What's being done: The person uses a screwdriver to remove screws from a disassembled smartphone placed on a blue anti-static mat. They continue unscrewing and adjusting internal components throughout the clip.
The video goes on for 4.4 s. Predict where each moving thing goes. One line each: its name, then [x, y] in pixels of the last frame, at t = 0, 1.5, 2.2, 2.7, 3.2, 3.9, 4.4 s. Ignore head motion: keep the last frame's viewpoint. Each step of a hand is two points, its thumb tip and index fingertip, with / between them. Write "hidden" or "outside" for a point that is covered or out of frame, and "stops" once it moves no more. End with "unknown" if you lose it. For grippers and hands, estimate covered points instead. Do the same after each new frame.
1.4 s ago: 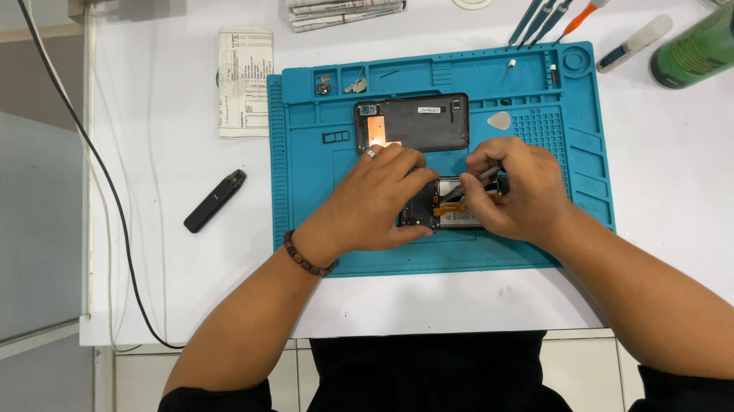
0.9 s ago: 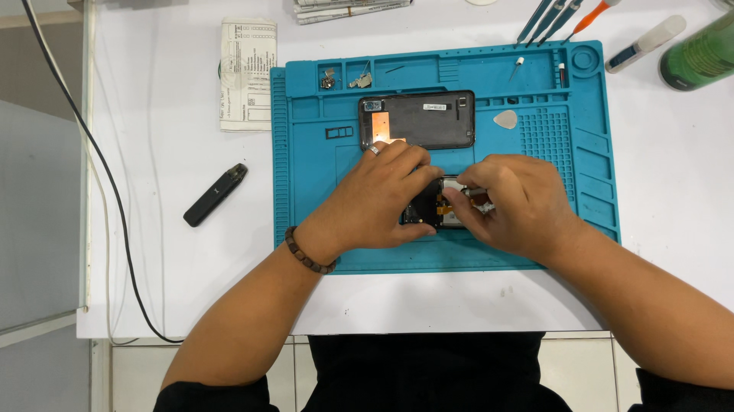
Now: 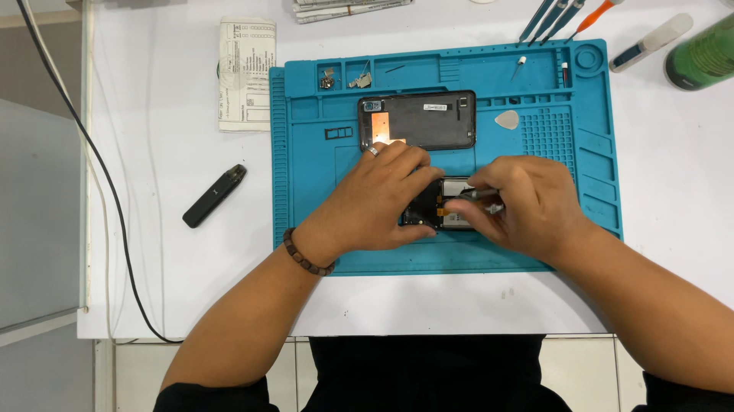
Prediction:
right hand: [455, 201]/[476, 179] [458, 199]/[466, 199] [460, 200]/[465, 198] [464, 197]/[473, 198] [453, 219]/[467, 190] [460, 203]/[478, 188] [470, 204]/[466, 197]

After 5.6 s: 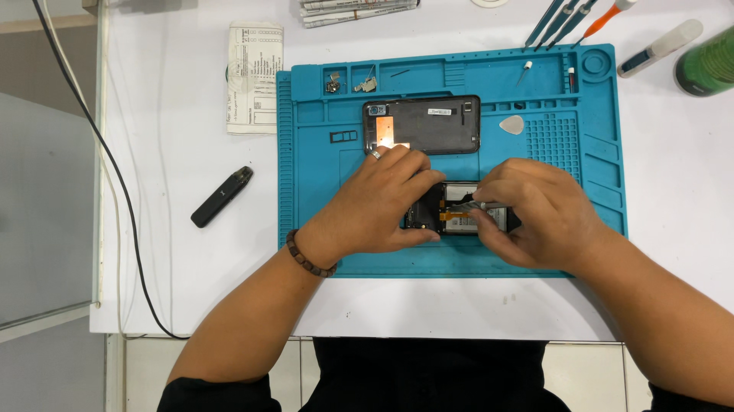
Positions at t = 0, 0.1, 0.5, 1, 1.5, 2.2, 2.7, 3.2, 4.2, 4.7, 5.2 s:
silver precision screwdriver: [484, 206] [486, 205] [505, 190] [505, 182] [504, 179] [509, 178] [509, 177] [506, 178] [500, 184] [478, 211] [474, 216]
left hand: [438, 238]/[438, 182] [439, 234]/[439, 183] [439, 214]/[439, 204] [444, 210]/[440, 203] [445, 216]/[443, 201] [424, 203]/[419, 200] [418, 194]/[423, 200] [430, 203]/[437, 185] [396, 140]/[402, 145] [424, 218]/[430, 187] [416, 242]/[427, 190]
right hand: [472, 205]/[473, 196] [475, 203]/[477, 196] [499, 188]/[508, 173] [498, 181]/[509, 163] [501, 175]/[512, 159] [500, 175]/[515, 159] [499, 174]/[515, 158] [496, 176]/[511, 159] [490, 182]/[505, 166] [472, 208]/[469, 196] [464, 213]/[465, 208]

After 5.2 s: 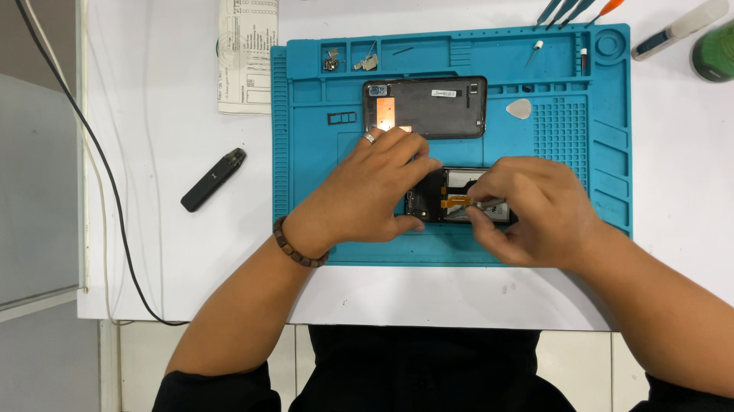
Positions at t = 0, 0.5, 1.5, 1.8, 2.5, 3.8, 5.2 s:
right hand: [470, 201]/[471, 196] [459, 223]/[465, 215] [455, 229]/[490, 206] [470, 217]/[478, 211] [481, 218]/[470, 210] [480, 217]/[471, 206] [467, 235]/[470, 202]

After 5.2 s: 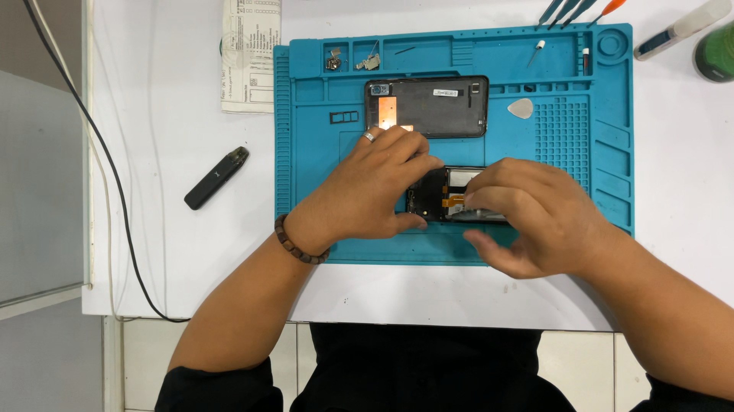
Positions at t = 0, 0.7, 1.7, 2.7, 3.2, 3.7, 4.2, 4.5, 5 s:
silver precision screwdriver: [482, 214] [485, 210] [525, 176] [508, 164] [497, 162] [494, 162] [490, 167] [483, 172] [484, 159]
opened smartphone with exposed battery: [466, 195] [466, 194] [469, 194] [486, 195] stops
left hand: [426, 231]/[439, 170] [425, 231]/[437, 172] [425, 155]/[403, 166] [449, 230]/[462, 147] [436, 229]/[423, 172] stops
right hand: [467, 232]/[470, 200] [460, 225]/[492, 198] [515, 178]/[554, 168] [492, 167]/[520, 144] [483, 158]/[503, 143] [483, 162]/[499, 146] [475, 168]/[485, 156] [467, 163]/[476, 170] [466, 155]/[476, 149]

